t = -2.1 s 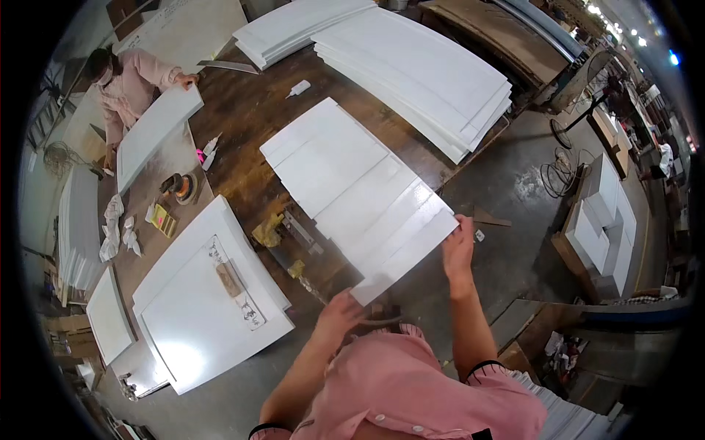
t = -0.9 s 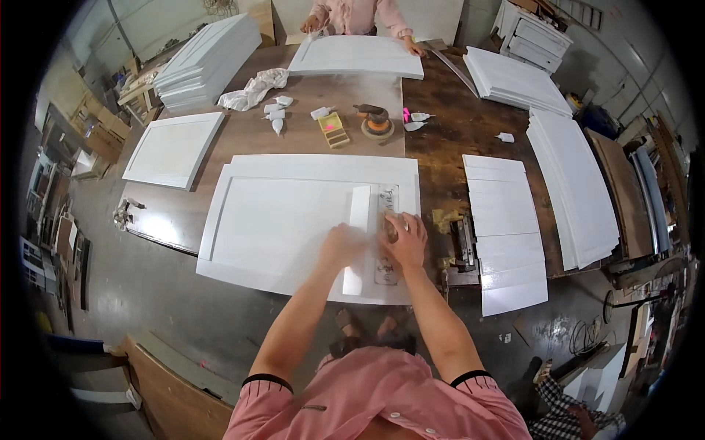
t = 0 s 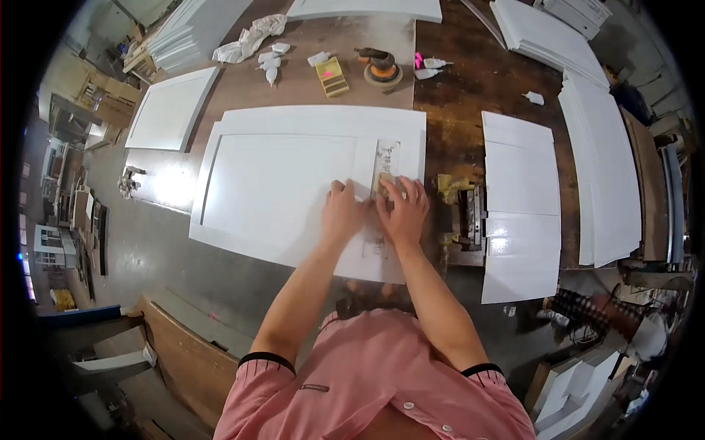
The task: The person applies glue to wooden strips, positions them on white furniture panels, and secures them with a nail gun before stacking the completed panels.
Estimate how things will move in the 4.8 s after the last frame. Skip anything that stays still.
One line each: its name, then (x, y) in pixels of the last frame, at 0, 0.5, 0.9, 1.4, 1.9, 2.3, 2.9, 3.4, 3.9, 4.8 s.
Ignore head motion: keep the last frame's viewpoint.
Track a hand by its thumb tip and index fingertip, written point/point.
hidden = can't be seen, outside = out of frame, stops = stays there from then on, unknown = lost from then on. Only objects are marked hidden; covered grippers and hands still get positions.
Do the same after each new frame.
yellow pneumatic nail gun: (463, 213) (463, 213) (463, 213) (458, 202) (419, 160) (390, 149) (402, 210) (376, 254) (421, 240) (451, 200)
left hand: (368, 203)/(352, 187) (365, 208)/(362, 184) (364, 186)/(367, 150) (363, 191)/(354, 152) (363, 197)/(356, 155) (363, 199)/(357, 154) (359, 219)/(352, 179) (347, 252)/(352, 212) (347, 250)/(350, 210) (345, 244)/(344, 213)
right hand: (380, 199)/(386, 183) (378, 200)/(385, 180) (380, 203)/(384, 183) (438, 205)/(460, 185) (424, 146)/(425, 124) (377, 149)/(379, 134) (400, 218)/(401, 183) (370, 270)/(372, 234) (405, 246)/(420, 223) (377, 202)/(384, 178)

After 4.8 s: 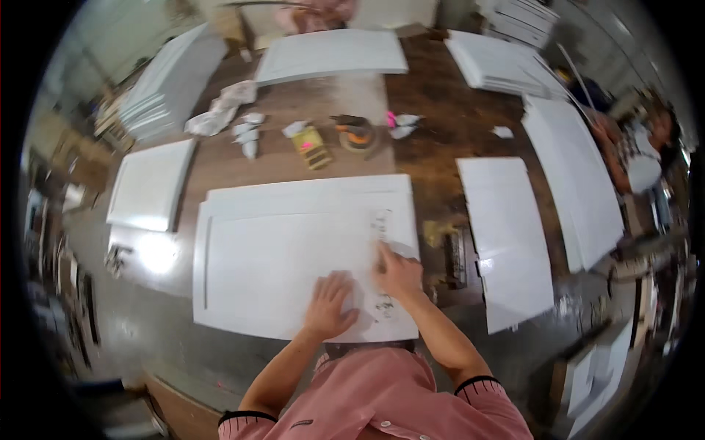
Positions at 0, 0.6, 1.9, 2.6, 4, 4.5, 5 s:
flat spacer jig with wooden handle: (382, 262) (444, 234) (457, 219) stops
white cabinet door panel: (303, 266) (300, 266) (288, 270) outside outside hidden hidden
left hand: (355, 311)/(350, 283) (359, 328)/(358, 296) (275, 332)/(287, 328) outside outside outside outside
right hand: (378, 267)/(381, 243) (444, 233)/(450, 217) (435, 279)/(419, 263) (281, 423)/(284, 419) outside outside (319, 407)/(317, 400)

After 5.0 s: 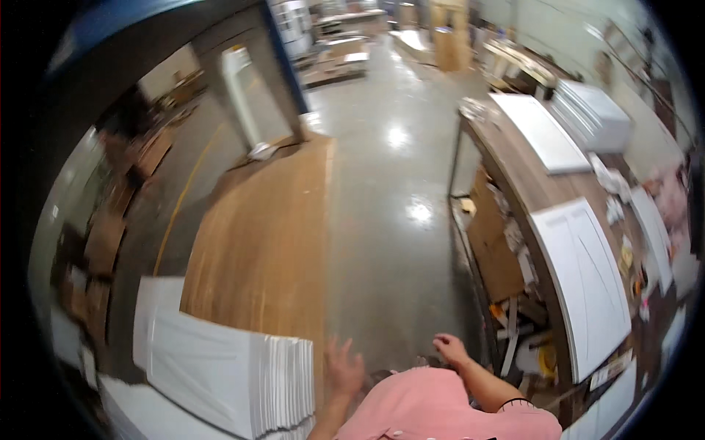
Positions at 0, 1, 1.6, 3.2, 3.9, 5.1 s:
flat spacer jig with wooden handle: (611, 370) (611, 370) (611, 370) (599, 335) (607, 335) (594, 336)
white cabinet door panel: (584, 280) (590, 277) (623, 247) (571, 288) (565, 281) (565, 281)
white wooden strip: hidden hidden hidden (591, 432) outside (614, 304)
left hand: (360, 358)/(351, 342) (539, 270)/(556, 259) (603, 162)/(602, 129) (558, 315)/(564, 314) (571, 418)/(566, 417) (591, 326)/(594, 307)
right hand: (434, 340)/(435, 337) (575, 371)/(580, 375) (641, 348)/(640, 342) (599, 332)/(607, 331) unknown

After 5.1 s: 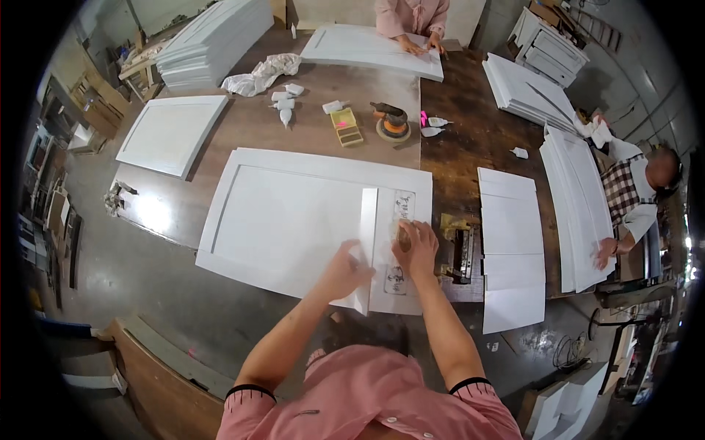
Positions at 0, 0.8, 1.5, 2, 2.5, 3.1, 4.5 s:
yellow pneumatic nail gun: (458, 249) (458, 249) (458, 249) (461, 240) (452, 201) (416, 193) (469, 244)
white wooden strip: (366, 249) (389, 235) (387, 231) (385, 226) (379, 230) (379, 231) (376, 235)
left hand: (373, 272)/(358, 242) (390, 252)/(371, 227) (381, 256)/(381, 235) (386, 245)/(373, 215) (381, 249)/(375, 217) (382, 251)/(378, 219) (372, 280)/(375, 251)
right hand: (397, 242)/(405, 224) (396, 240)/(401, 224) (400, 239)/(404, 225) (440, 242)/(458, 222) (452, 185)/(450, 170) (397, 190)/(405, 198) (453, 241)/(468, 222)

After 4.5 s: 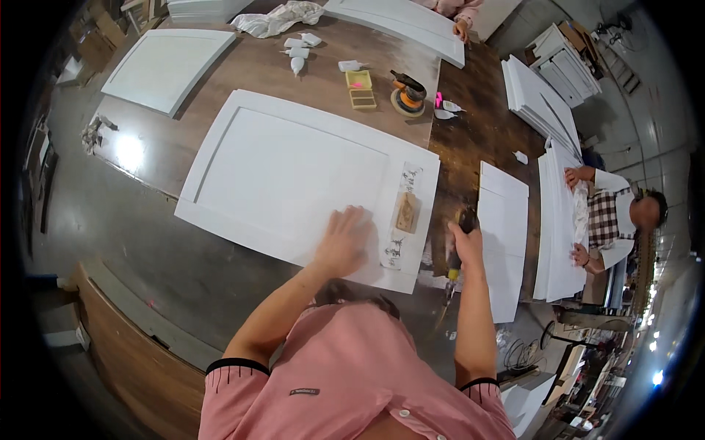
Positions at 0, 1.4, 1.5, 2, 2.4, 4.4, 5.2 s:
white cabinet door panel: (305, 185) (303, 185) (297, 175) (326, 148) (307, 204) outside outside
left hand: (363, 254)/(370, 225) (306, 269)/(325, 246) (302, 228)/(312, 193) (314, 253)/(291, 238) (242, 248)/(241, 249) outside outside
right hand: (448, 227)/(464, 211) (431, 260)/(459, 235) (418, 266)/(435, 235) (500, 230)/(477, 201) (400, 234)/(398, 216) (260, 395)/(254, 388) (332, 309)/(330, 302)

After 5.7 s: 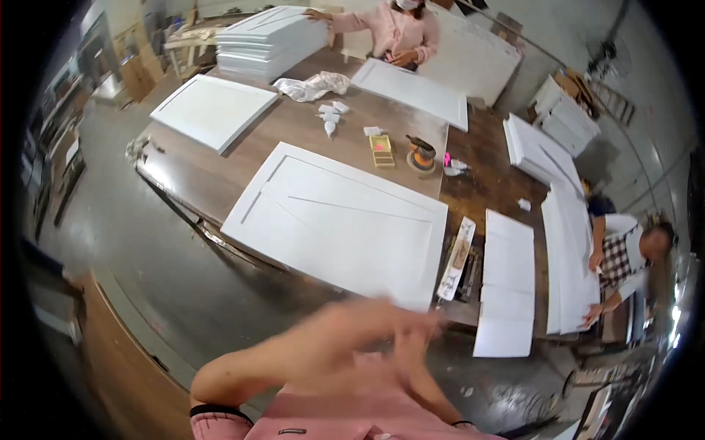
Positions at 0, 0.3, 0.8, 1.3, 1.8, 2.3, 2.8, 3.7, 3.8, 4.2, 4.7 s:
flat spacer jig with wooden handle: (457, 257) (457, 257) (457, 257) (457, 257) (457, 257) (454, 251) (416, 260) (425, 258) stops
white cabinet door panel: (339, 225) (340, 222) (333, 210) (316, 208) (332, 230) (363, 222) (376, 216) (558, 303) stops
white wooden strip: hidden hidden hidden hidden hidden hidden (505, 350) (505, 350) (505, 350) (507, 345) (448, 311)
left hand: (394, 360)/(420, 316) (274, 277)/(282, 247) (225, 217)/(235, 199) (228, 161)/(224, 161) (248, 169)/(245, 170) (317, 301)/(326, 280) (326, 305)/(336, 287) (482, 308)/(481, 308) (481, 306)/(478, 308) (470, 327)/(468, 331) (452, 309)/(449, 310)
right hand: (395, 323)/(396, 317) (405, 296)/(425, 286) (471, 299)/(470, 288) (414, 241)/(421, 247) (423, 279)/(435, 281) (446, 258)/(457, 250) (409, 264)/(422, 252) (523, 314)/(524, 318) (523, 315)/(522, 319) (537, 351)/(530, 339) (506, 282)/(486, 260)

